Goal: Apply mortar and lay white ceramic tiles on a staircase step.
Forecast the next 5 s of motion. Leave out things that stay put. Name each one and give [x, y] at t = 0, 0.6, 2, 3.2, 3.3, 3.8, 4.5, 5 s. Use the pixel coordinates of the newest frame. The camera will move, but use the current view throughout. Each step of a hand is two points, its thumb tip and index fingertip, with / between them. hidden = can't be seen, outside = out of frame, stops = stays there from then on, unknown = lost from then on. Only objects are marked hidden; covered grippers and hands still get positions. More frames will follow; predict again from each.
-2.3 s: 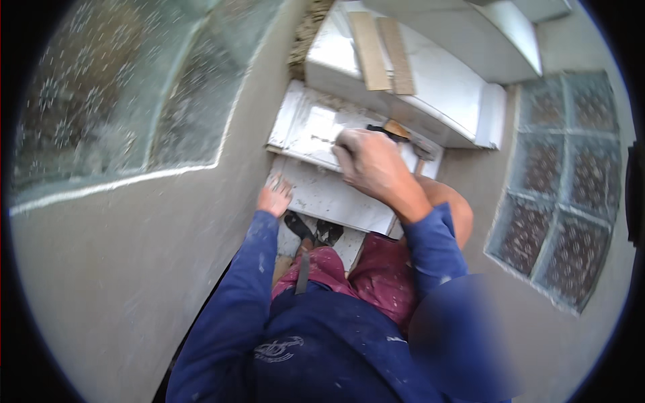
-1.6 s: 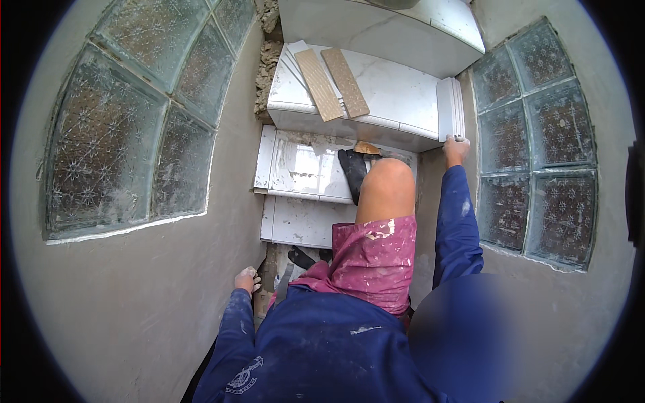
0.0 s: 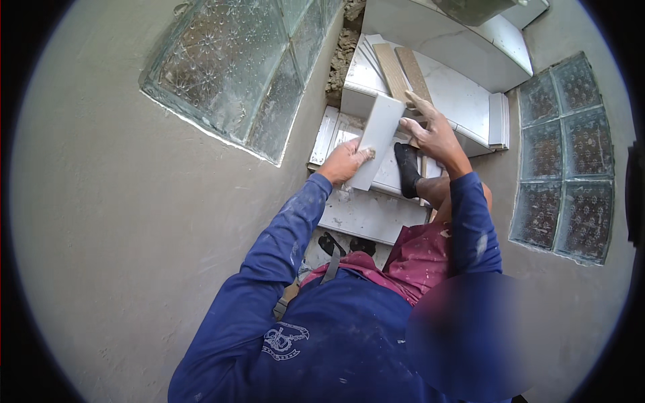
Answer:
white ceramic tile strip: [376, 141] [330, 99] [332, 97] [330, 100] [331, 100] [333, 96] [401, 120] [448, 92]
left hand: [373, 152]/[375, 146] [328, 201]/[323, 195] [318, 215]/[315, 213] [318, 214]/[315, 212] [318, 214]/[315, 212] [320, 213]/[317, 211] [317, 214]/[315, 213] [315, 212]/[315, 211]
right hand: [408, 114]/[408, 102] [342, 91]/[343, 90] [338, 83]/[340, 82] [338, 93]/[336, 92] [338, 93]/[337, 92] [343, 85]/[341, 82] [409, 120]/[407, 116] [479, 115]/[476, 114]

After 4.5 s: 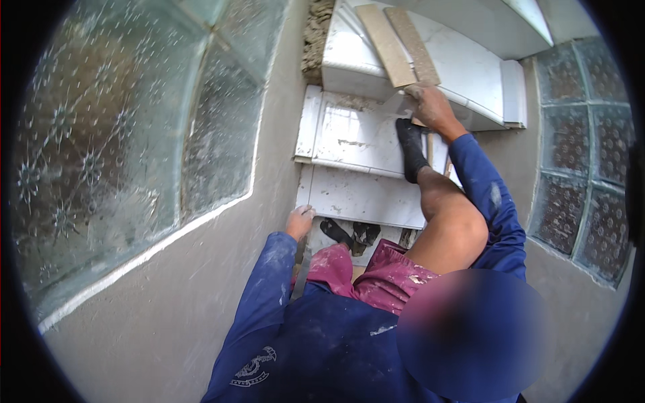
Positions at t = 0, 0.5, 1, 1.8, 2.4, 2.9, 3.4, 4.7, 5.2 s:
white ceramic tile strip: [398, 104] [458, 67] [493, 94] [490, 87] stops
white ceramic tile strip: hidden hidden [506, 91] [504, 84] [495, 81] [479, 79] [365, 128] [311, 83] [316, 95]
left hand: [311, 212]/[309, 209] [309, 209]/[309, 207] [303, 210]/[306, 210] [304, 209]/[305, 208] [305, 210]/[306, 208] [319, 197]/[320, 193] [358, 114]/[361, 107] [324, 202]/[317, 196] [325, 175]/[328, 172]
right hand: [408, 98]/[404, 93] [494, 91]/[489, 89] [493, 127]/[491, 125] [507, 112]/[509, 109] [487, 106]/[492, 102] [494, 110]/[485, 97] [415, 132]/[403, 123] [317, 70]/[320, 70] [336, 75]/[339, 76]

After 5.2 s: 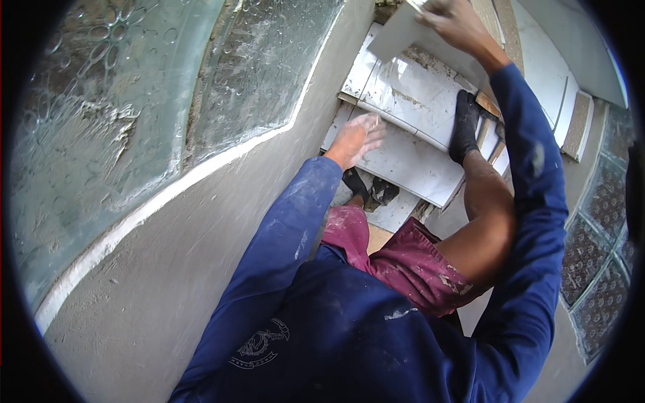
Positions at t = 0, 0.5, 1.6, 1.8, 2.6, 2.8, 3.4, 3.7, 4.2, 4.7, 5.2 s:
white ceramic tile strip: [395, 33] [405, 119] hidden hidden [477, 22] [560, 60] [543, 73] [551, 86] stops
small rusty trowel: [488, 106] [488, 106] [488, 106] [488, 106] [488, 106] [488, 106] [488, 106] [488, 106] [488, 106] [484, 107] [399, 94]
left hand: [375, 123]/[377, 120] [396, 110]/[396, 106] [363, 149]/[354, 133] [362, 152]/[354, 137] [353, 156]/[347, 148] [346, 161]/[343, 153] [330, 180]/[326, 173] [329, 184]/[325, 178] [325, 181]/[322, 176] [400, 160]/[397, 157] [408, 95]/[411, 106]
right hand: [429, 20]/[430, 23] [433, 99]/[431, 92] [403, 4]/[405, 3] [404, 5]/[404, 4] [545, 34]/[538, 33] [574, 96]/[569, 90] [543, 110]/[541, 108] [538, 134]/[534, 130] [492, 162]/[491, 158] [495, 127]/[500, 117] [462, 143]/[472, 141]

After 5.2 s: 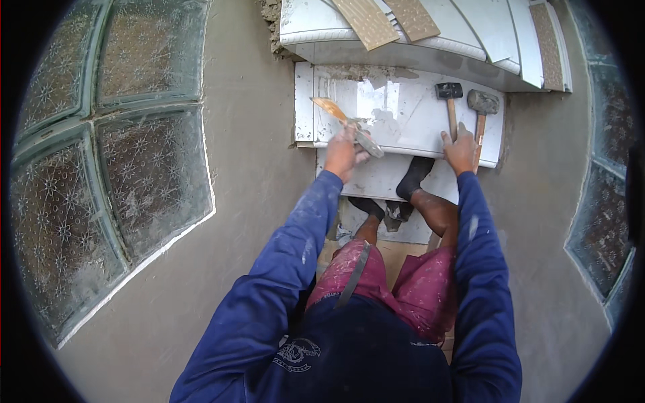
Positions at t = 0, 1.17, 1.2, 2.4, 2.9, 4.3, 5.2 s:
small rusty trowel: [345, 123] [321, 81] [320, 81] [321, 83] [324, 82] [313, 81] [317, 86]
black rubber mallet with pale handle: [451, 111] [382, 137] [385, 144] [349, 126] [383, 152] [344, 125] [344, 122]
left hand: [352, 120]/[364, 127] [321, 75]/[330, 79] [322, 75]/[331, 78] [324, 76]/[330, 81] [324, 76]/[329, 79] [315, 75]/[321, 79] [323, 82]/[329, 88]
right hand: [442, 137]/[454, 128] [351, 131]/[347, 145] [356, 133]/[350, 146] [335, 134]/[334, 147] [344, 124]/[341, 138] [330, 136]/[327, 146] [329, 130]/[327, 141]

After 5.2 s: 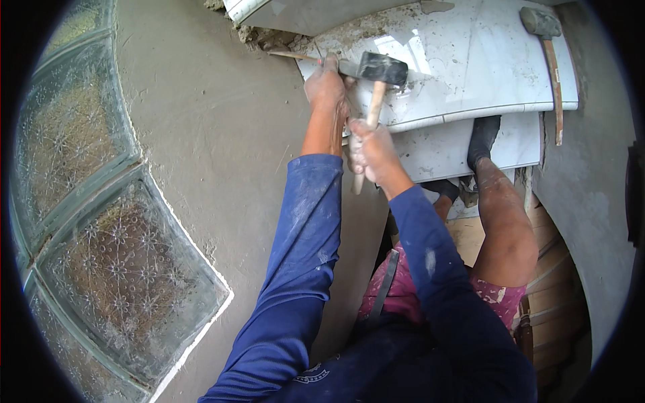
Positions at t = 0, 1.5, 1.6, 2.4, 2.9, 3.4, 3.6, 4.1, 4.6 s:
black rubber mallet with pale handle: [378, 97] [444, 98] [446, 98] [443, 119] [431, 130] [422, 107] [430, 99] [423, 114] [393, 102]
right hand: [361, 114]/[364, 131] [403, 101]/[406, 119] [406, 99]/[410, 119] [398, 102]/[396, 123] [376, 122]/[377, 139] [378, 116]/[384, 133] [393, 108]/[398, 125] [377, 119]/[381, 135] [373, 118]/[379, 135]

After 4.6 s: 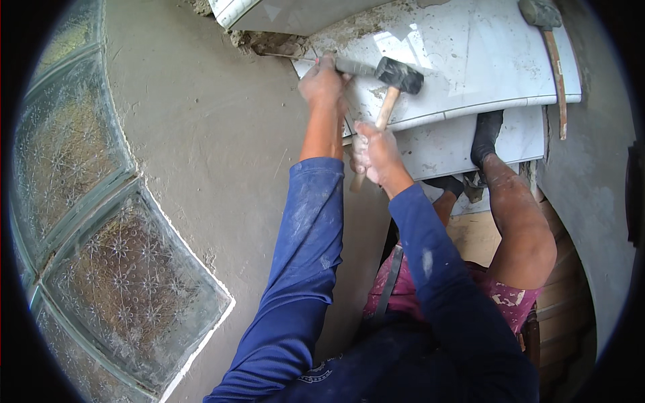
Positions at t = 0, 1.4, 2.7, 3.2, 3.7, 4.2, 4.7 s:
small rusty trowel: [324, 61] [305, 73] [377, 143] [348, 138] [300, 58] [287, 62] [285, 64]
black rubber mallet with pale handle: [390, 100] [378, 115] [612, 105] [514, 29] stops
left hand: [325, 53]/[337, 60] [312, 64]/[315, 62] [383, 148]/[391, 144] [356, 144]/[359, 135] [311, 60]/[321, 61] [305, 37]/[307, 46] [310, 38]/[310, 48]
right hand: [370, 117]/[376, 134] [353, 138]/[354, 151] unknown

